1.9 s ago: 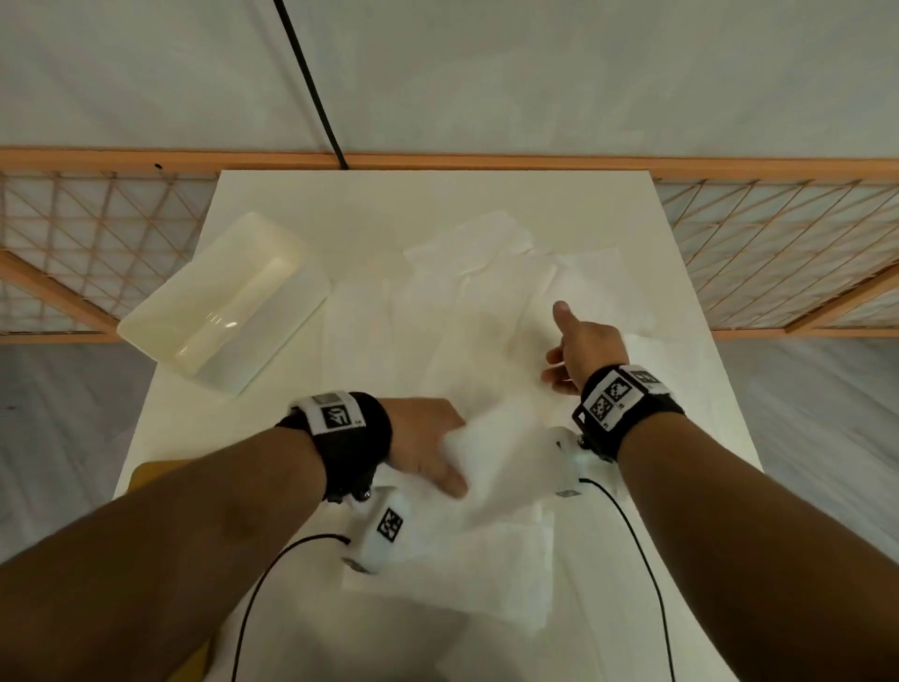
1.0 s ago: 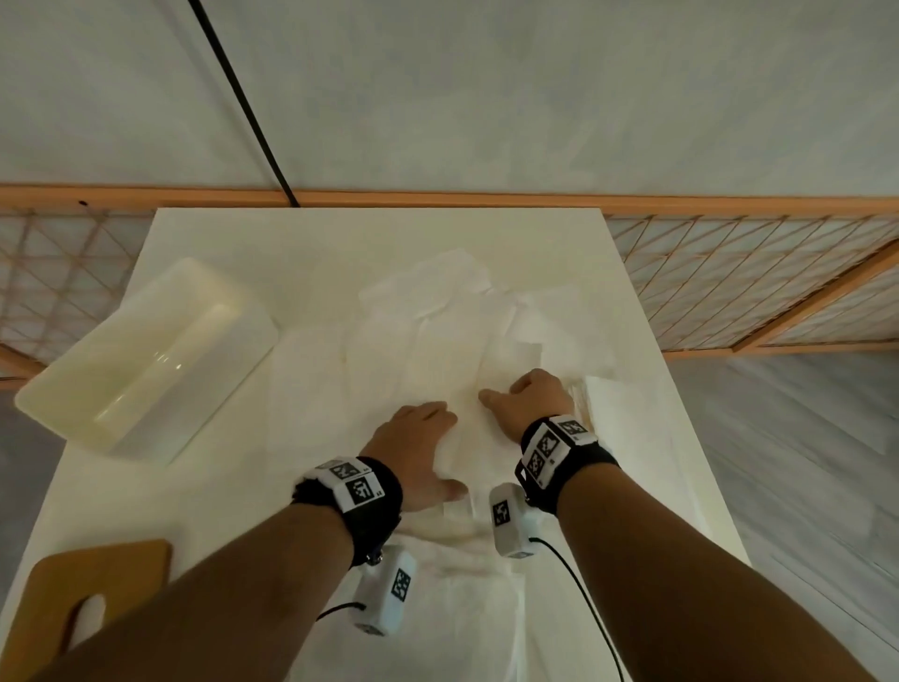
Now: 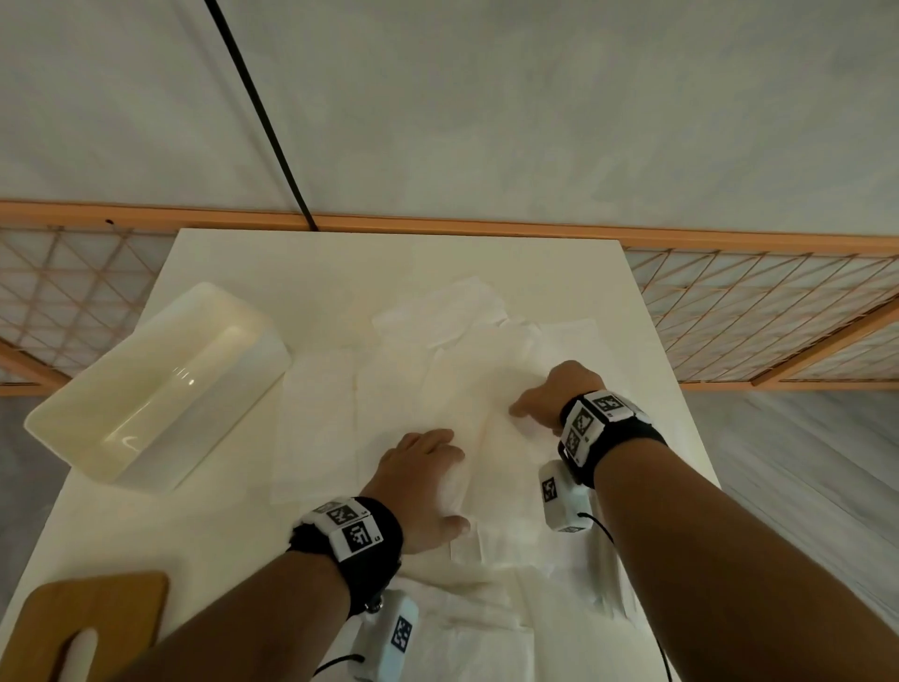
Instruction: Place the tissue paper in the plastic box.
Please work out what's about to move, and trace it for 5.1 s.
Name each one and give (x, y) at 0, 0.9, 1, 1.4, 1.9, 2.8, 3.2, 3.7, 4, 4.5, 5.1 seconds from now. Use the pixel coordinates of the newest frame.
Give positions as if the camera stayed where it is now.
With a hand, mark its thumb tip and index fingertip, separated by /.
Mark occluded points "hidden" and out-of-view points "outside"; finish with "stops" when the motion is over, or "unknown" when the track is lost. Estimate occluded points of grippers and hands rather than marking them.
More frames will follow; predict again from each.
white tissue sheet: (471, 398) (459, 405) (461, 407) (449, 422) (448, 587) (421, 673) stops
white tissue sheet: hidden hidden hidden hidden hidden (475, 396) (481, 395) (474, 384) (460, 391) (426, 415) (425, 406)
left hand: (471, 518)/(463, 445) (421, 459)/(403, 431) (420, 458)/(403, 431) (431, 395)/(417, 409) (450, 578)/(442, 573) (474, 467)/(485, 412) (482, 455)/(486, 440) (434, 427)/(431, 440) (413, 434)/(407, 435) (399, 437)/(362, 449) (415, 446)/(372, 429)
right hand: (511, 409)/(543, 403) (465, 412)/(494, 420) (461, 407)/(489, 419) (448, 417)/(444, 406) (528, 372)/(520, 417) (497, 502)/(523, 441) (501, 494)/(525, 431) (554, 388)/(527, 435) (486, 396)/(482, 404) (479, 411)/(507, 412) (480, 395)/(508, 388)

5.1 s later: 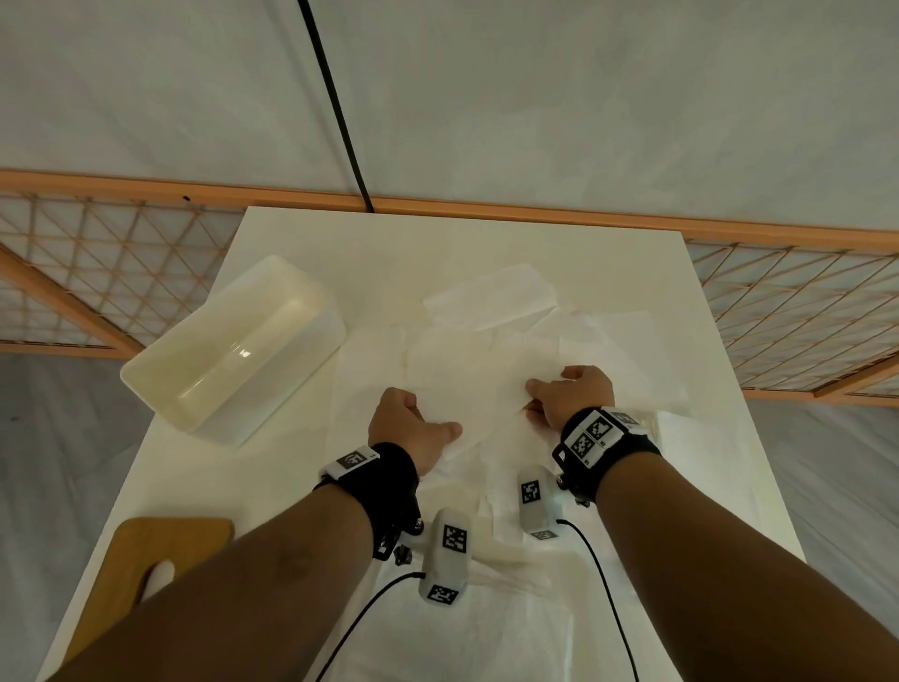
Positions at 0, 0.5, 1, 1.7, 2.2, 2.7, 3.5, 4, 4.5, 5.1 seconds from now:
white tissue sheet: (475, 387) (485, 435) (487, 651) (461, 656) (461, 656) (461, 656) (461, 656) hidden hidden hidden
white tissue sheet: hidden hidden (521, 388) (521, 388) (501, 399) (455, 429) (472, 455) (483, 608) outside outside
left hand: (464, 424)/(422, 405) (434, 463)/(408, 430) (413, 630)/(418, 556) (501, 447)/(480, 419) (477, 368)/(472, 412) (448, 440)/(435, 430) (474, 430)/(484, 441) (495, 598)/(515, 571) outside/(514, 614) outside/(519, 648)
right hand: (529, 380)/(558, 375) (559, 465)/(561, 460) (562, 450)/(576, 445) (573, 435)/(560, 413) (506, 464)/(485, 448) (473, 448)/(494, 453) (470, 473)/(484, 417) (580, 402)/(576, 434) (533, 463)/(552, 479) (522, 467)/(545, 472)

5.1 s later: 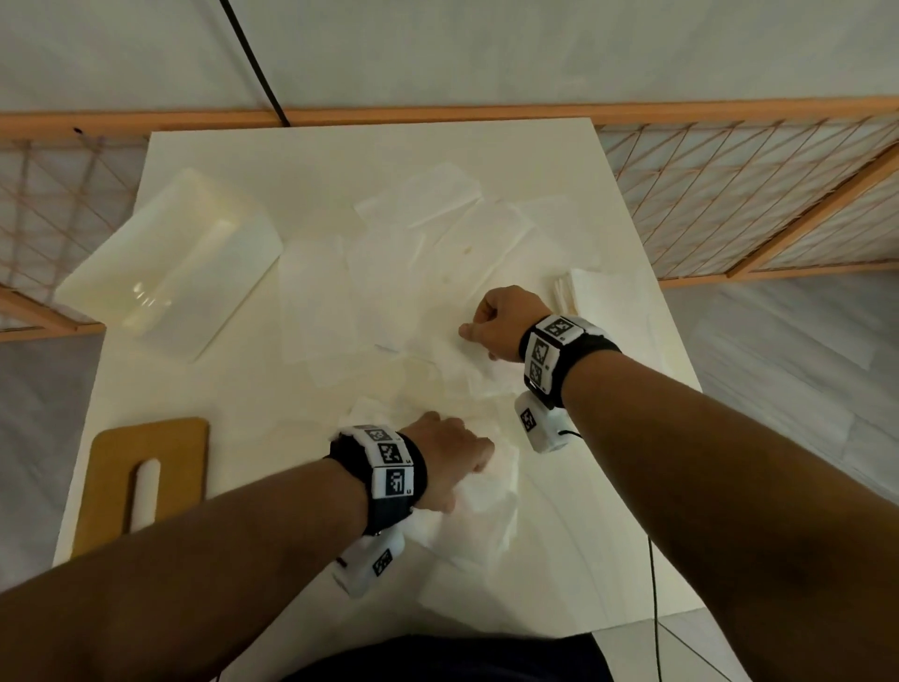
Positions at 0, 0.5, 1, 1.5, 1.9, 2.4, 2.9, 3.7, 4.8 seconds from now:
white tissue sheet: (457, 506) (430, 480) (430, 480) (430, 480) (430, 480) (430, 480) (430, 480) (430, 480) hidden
white tissue sheet: (466, 256) (466, 256) (466, 256) (466, 256) (474, 248) (458, 261) (422, 247) (382, 289) (423, 420)
left hand: (453, 505)/(474, 467) (446, 500)/(456, 424) (441, 358)/(434, 291) (462, 323)/(474, 261) (466, 297)/(474, 286) (397, 290)/(399, 267) (357, 279)/(360, 275) (397, 326)/(379, 318) (369, 434)/(370, 410)
right hand: (459, 327)/(479, 328) (475, 331)/(495, 326) (467, 357)/(504, 290) (478, 337)/(494, 316) (487, 303)/(506, 290) (499, 293)/(504, 296) (468, 272)/(486, 268) (417, 252)/(444, 270) (458, 414)/(472, 392)

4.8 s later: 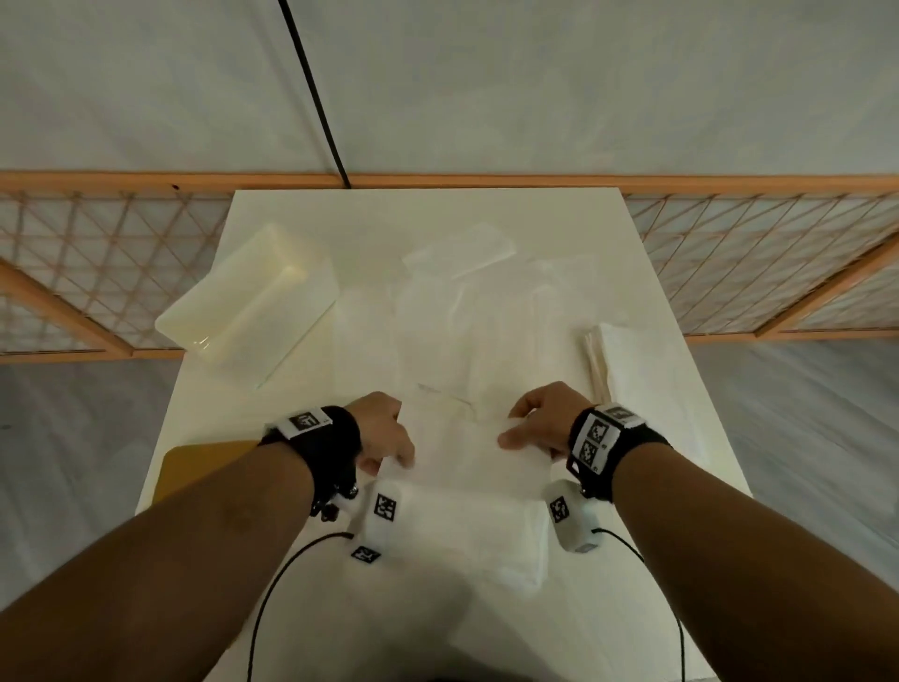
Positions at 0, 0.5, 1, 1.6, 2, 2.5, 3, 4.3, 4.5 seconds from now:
white tissue sheet: (461, 457) (457, 520) stops
white tissue sheet: (428, 337) (428, 337) (428, 337) (430, 341) (427, 310) (445, 262) (404, 311) (457, 370) (477, 418)
left hand: (411, 466)/(412, 444) (414, 423)/(376, 380) (428, 372)/(419, 350) (396, 333)/(398, 336) (403, 287)/(402, 303) (384, 267)/(390, 269) (392, 278)/(398, 285) (458, 375)/(456, 362) (471, 424)/(479, 415)
right hand: (495, 453)/(508, 433) (471, 389)/(501, 388) (466, 365)/(488, 347) (456, 368)/(476, 346) (441, 334)/(474, 318) (492, 295)/(491, 283) (435, 345)/(450, 304) (493, 337)/(499, 328) (539, 341)/(540, 341)

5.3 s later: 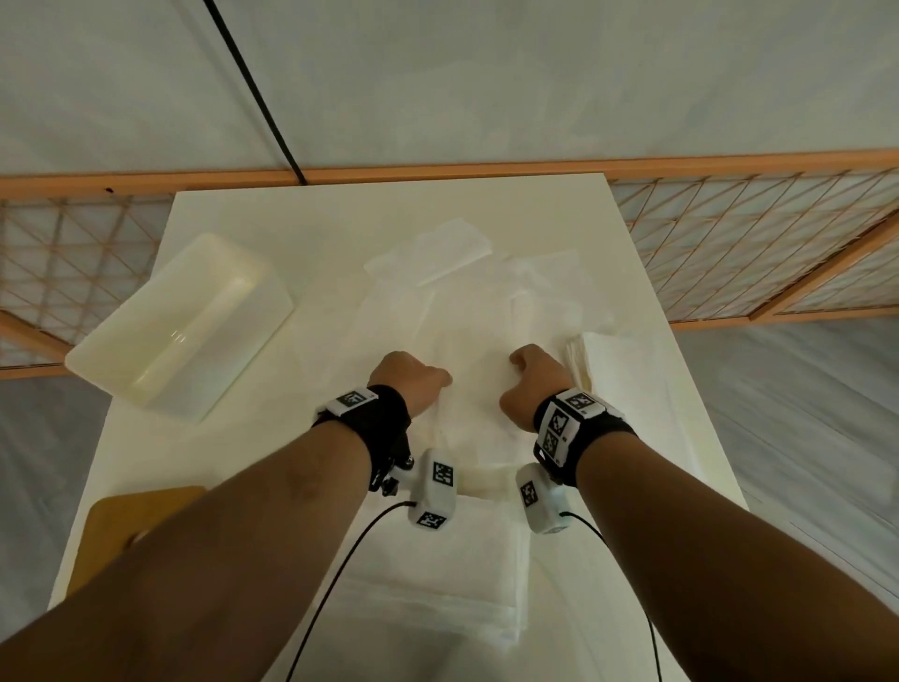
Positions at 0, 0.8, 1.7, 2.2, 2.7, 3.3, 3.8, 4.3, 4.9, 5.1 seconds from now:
white tissue sheet: (473, 366) (481, 374) (519, 370) (439, 382) (429, 534) (434, 540) stops
white tissue sheet: hidden hidden hidden hidden (389, 348) (389, 348) (392, 348) (392, 347) (421, 327) (430, 353)
left hand: (453, 376)/(432, 391) (443, 363)/(447, 321) (495, 384)/(483, 392) (425, 346)/(427, 344) (370, 524)/(364, 491) (379, 374)/(328, 359) (381, 368)/(349, 359) (376, 363)/(341, 354) (443, 376)/(432, 366) (419, 347)/(406, 347)
right hand: (516, 397)/(515, 358) (500, 352)/(499, 356) (522, 380)/(546, 360) (456, 372)/(461, 365) (466, 534)/(473, 498) (458, 381)/(492, 362) (453, 392)/(493, 363) stops

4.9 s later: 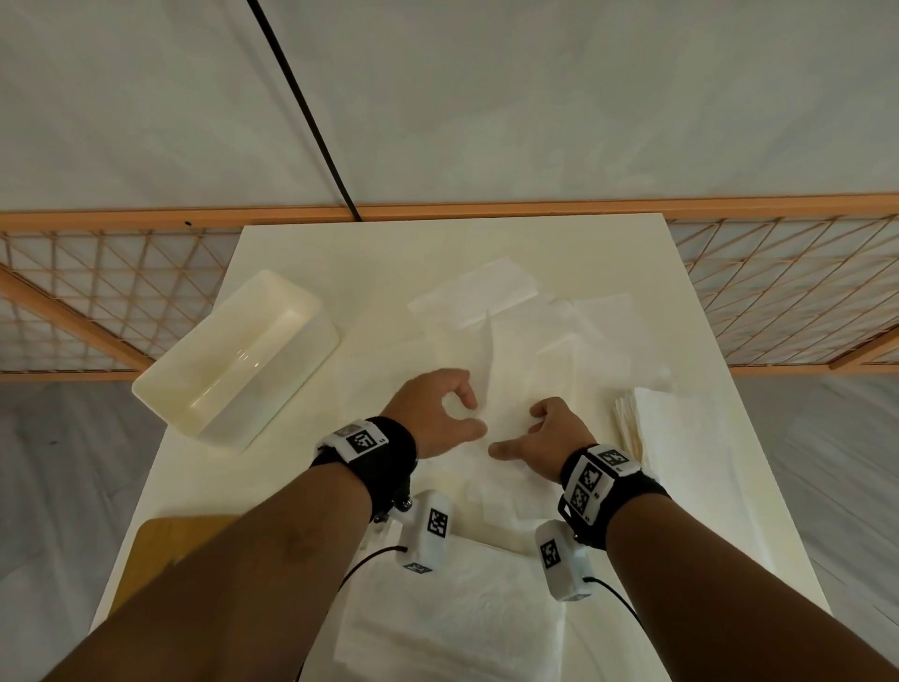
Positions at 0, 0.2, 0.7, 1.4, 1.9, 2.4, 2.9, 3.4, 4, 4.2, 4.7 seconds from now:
white tissue sheet: (461, 373) (469, 398) (478, 397) (488, 393) (495, 418) (455, 595) (454, 614) stops
white tissue sheet: hidden hidden hidden hidden hidden (463, 396) (463, 396) (481, 379) (475, 370) (475, 386) (475, 415)
left hand: (481, 426)/(470, 415) (458, 392)/(444, 391) (465, 409)/(432, 387) (451, 408)/(446, 409) (480, 407)/(491, 396) (387, 586)/(391, 549) (461, 468)/(457, 425) (477, 428)/(484, 425) (398, 341)/(416, 365) (421, 386)/(425, 376) (430, 420)/(424, 389)
right hand: (486, 449)/(533, 412) (490, 450)/(534, 412) (493, 451)/(534, 411) (491, 450)/(534, 411) (481, 421)/(499, 411) (497, 623)/(515, 591) (499, 477)/(522, 432) (480, 457)/(510, 404) (508, 375)/(512, 371) (516, 374)/(519, 377) (535, 379)/(560, 363)

